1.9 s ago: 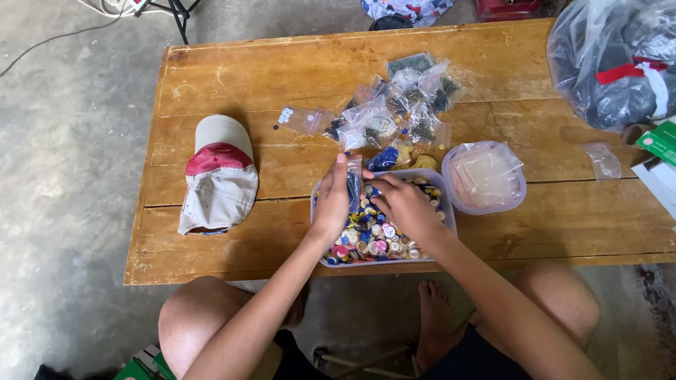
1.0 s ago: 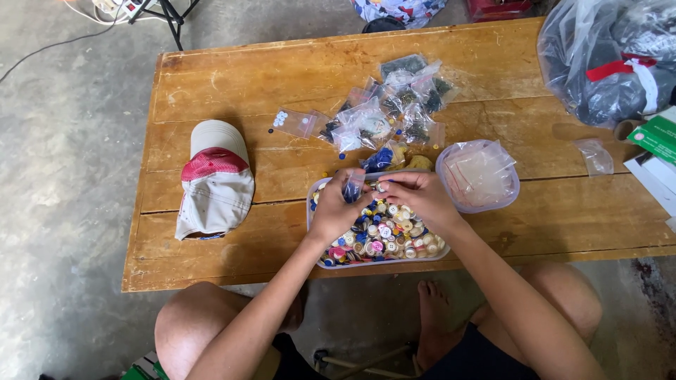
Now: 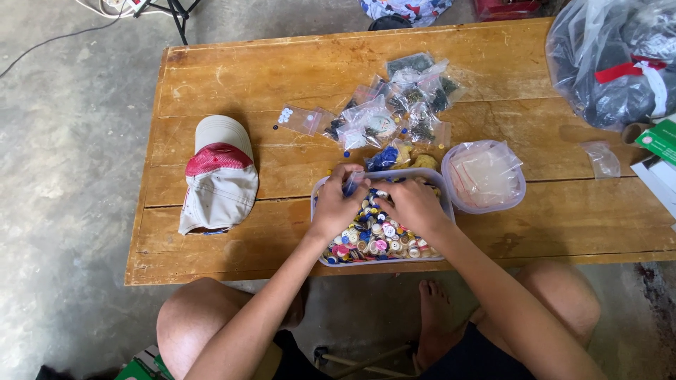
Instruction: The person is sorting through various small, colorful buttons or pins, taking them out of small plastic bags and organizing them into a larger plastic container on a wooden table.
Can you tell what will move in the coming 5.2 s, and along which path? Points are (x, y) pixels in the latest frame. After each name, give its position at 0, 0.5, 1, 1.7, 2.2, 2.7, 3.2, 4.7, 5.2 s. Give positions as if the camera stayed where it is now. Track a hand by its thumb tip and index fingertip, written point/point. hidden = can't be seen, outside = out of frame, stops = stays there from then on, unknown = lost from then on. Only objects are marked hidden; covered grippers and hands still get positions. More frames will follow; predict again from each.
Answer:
small zip bag of blue buttons: (353, 184) (355, 188) (360, 190) (363, 191) (356, 183) (363, 192) (369, 196) (390, 188) (386, 189)
blue button: hidden hidden hidden (383, 185) (383, 184) (382, 188) (382, 187) (394, 176) hidden
left hand: (366, 182)/(363, 169) (371, 186)/(367, 173) (375, 191)/(368, 176) (380, 194)/(374, 177) (381, 186)/(374, 169) (386, 195)/(385, 176) (391, 203)/(386, 183) (403, 201)/(382, 161) (405, 194)/(393, 180)
right hand: (380, 199)/(374, 187) (398, 194)/(394, 186) (394, 196)/(393, 186) (386, 187)/(384, 186) (386, 188)/(379, 186) (388, 191)/(382, 186) (379, 182)/(374, 178) (404, 176)/(381, 159) (414, 171)/(388, 171)

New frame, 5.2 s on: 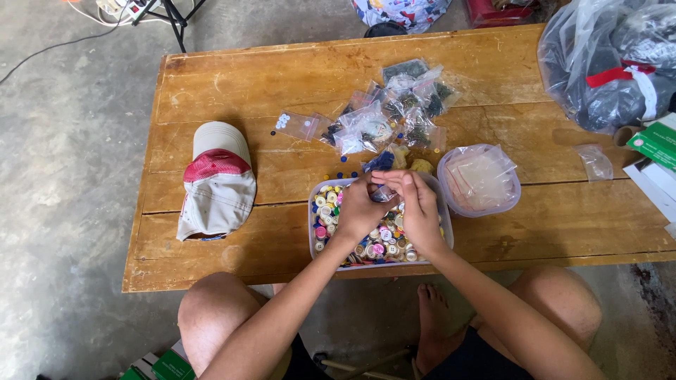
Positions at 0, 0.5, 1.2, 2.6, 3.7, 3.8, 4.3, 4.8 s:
small zip bag of blue buttons: (381, 193) (369, 187) (359, 183) (355, 189) (365, 199) (367, 201) (346, 181) (356, 188)
left hand: (400, 198)/(388, 185) (385, 183)/(388, 175) (375, 178)/(361, 163) (378, 184)/(376, 183) (387, 204)/(384, 190) (389, 206)/(387, 193) (357, 167)/(363, 173) (373, 183)/(369, 185)
right hand: (408, 176)/(382, 176) (401, 179)/(393, 182) (375, 217)/(371, 204) (382, 196)/(378, 186) (379, 197)/(371, 189) (379, 197)/(370, 191) (383, 210)/(379, 200) (385, 201)/(380, 197)

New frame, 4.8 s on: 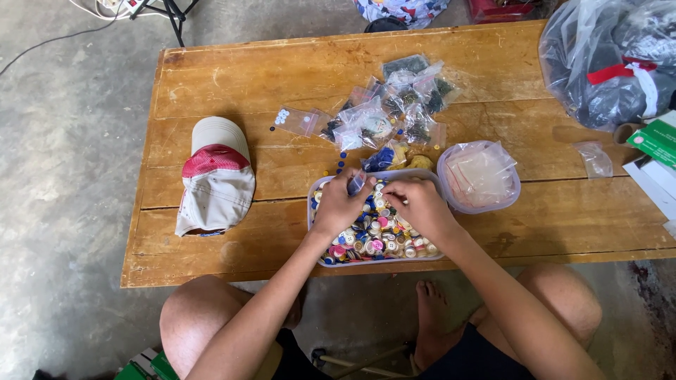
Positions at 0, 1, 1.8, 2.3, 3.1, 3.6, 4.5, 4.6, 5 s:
small zip bag of blue buttons: (356, 184) (359, 188) (358, 186) (361, 184) (348, 183) (356, 198) (363, 202) (363, 201) (352, 186)
left hand: (372, 179)/(368, 181) (377, 191)/(378, 181) (372, 190)/(374, 182) (380, 185)/(384, 177) (350, 192)/(355, 183) (351, 206)/(360, 194) (351, 209)/(358, 199) (352, 208)/(362, 197) (365, 188)/(372, 179)
right hand: (384, 197)/(380, 193) (385, 188)/(377, 178) (383, 187)/(383, 176) (383, 183)/(387, 173) (393, 184)/(387, 177) (372, 202)/(368, 194) (370, 206)/(370, 203) (370, 203)/(368, 200) (378, 193)/(372, 184)

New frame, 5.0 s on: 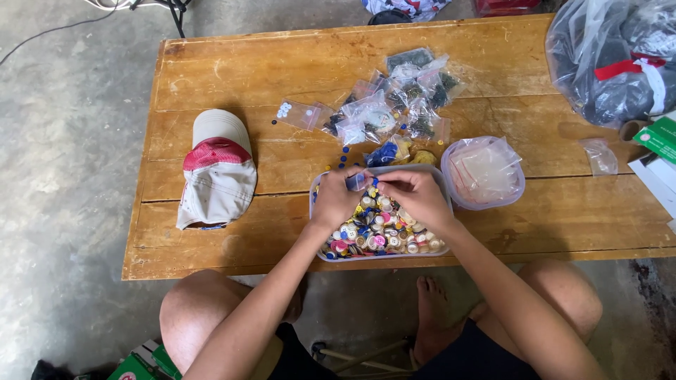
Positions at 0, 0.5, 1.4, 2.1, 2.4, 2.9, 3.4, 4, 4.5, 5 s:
small zip bag of blue buttons: (355, 182) (358, 178) (355, 176) (367, 188) (369, 191) (368, 190) (313, 173) (335, 170) (362, 168) (364, 198)
left hand: (368, 183)/(375, 174) (378, 180)/(380, 172) (381, 177)/(378, 167) (385, 194)/(380, 184) (386, 199)/(380, 188) (382, 194)/(378, 192) (330, 178)/(321, 162) (345, 158)/(345, 161) (372, 168)/(366, 156) (373, 207)/(367, 192)
right hand: (381, 188)/(375, 179) (384, 180)/(381, 174) (386, 179)/(384, 170) (389, 181)/(387, 170) (383, 190)/(374, 186) (387, 182)/(381, 180) (395, 195)/(392, 183) (360, 224)/(370, 188) (390, 195)/(388, 180) (385, 210)/(383, 198)

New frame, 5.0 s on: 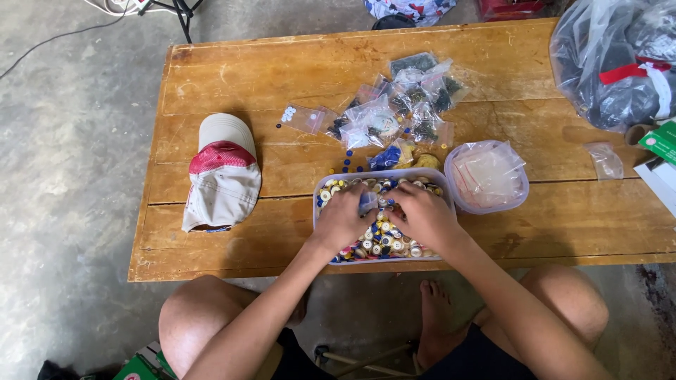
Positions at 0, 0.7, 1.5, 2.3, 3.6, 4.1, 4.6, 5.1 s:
small zip bag of blue buttons: (368, 202) (366, 199) (363, 194) (355, 188) (360, 188) (368, 198) (368, 196) (373, 194)
left hand: (377, 210)/(371, 195) (372, 209)/(366, 198) (363, 208)/(360, 190) (372, 195)/(372, 187) (383, 194)/(381, 185) (386, 207)/(384, 199) (388, 205)/(385, 199) (398, 201)/(391, 192)
right hand: (388, 213)/(387, 201) (391, 202)/(387, 198) (376, 228)/(372, 217) (382, 200)/(377, 191) (388, 193)/(383, 187) (382, 197)/(376, 191) (385, 198)/(375, 188) (390, 190)/(375, 181)

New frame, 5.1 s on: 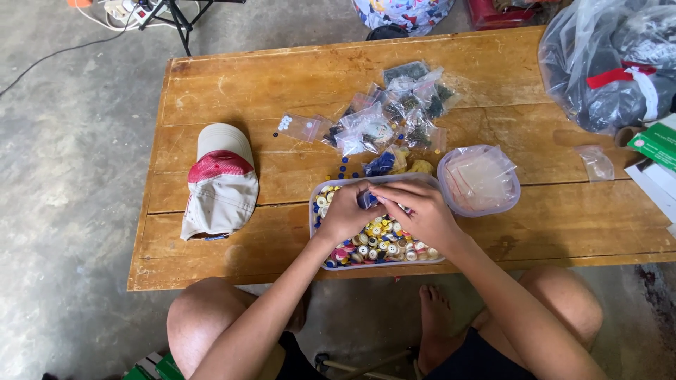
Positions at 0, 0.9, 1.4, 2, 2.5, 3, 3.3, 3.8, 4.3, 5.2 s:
small zip bag of blue buttons: (367, 198) (373, 198) (373, 198) (378, 183) (383, 199) (384, 182) (377, 188) (380, 184) (343, 189) (336, 182)
blue button: (375, 196) (385, 192) hidden hidden hidden (404, 168) hidden hidden hidden hidden
left hand: (392, 205)/(385, 196) (390, 208)/(378, 191) (397, 203)/(379, 188) (395, 192)/(382, 176) (396, 212)/(392, 188) (405, 196)/(395, 156) (389, 202)/(389, 157) (398, 199)/(386, 158) (358, 193)/(348, 194) (348, 180)/(349, 184)
right hand: (382, 194)/(367, 186) (384, 196)/(371, 189) (380, 190)/(370, 186) (397, 189)/(385, 165) (390, 209)/(390, 161) (409, 167)/(423, 136) (385, 186)/(381, 171) (396, 181)/(393, 155) (403, 204)/(396, 196) (386, 199)/(386, 196)

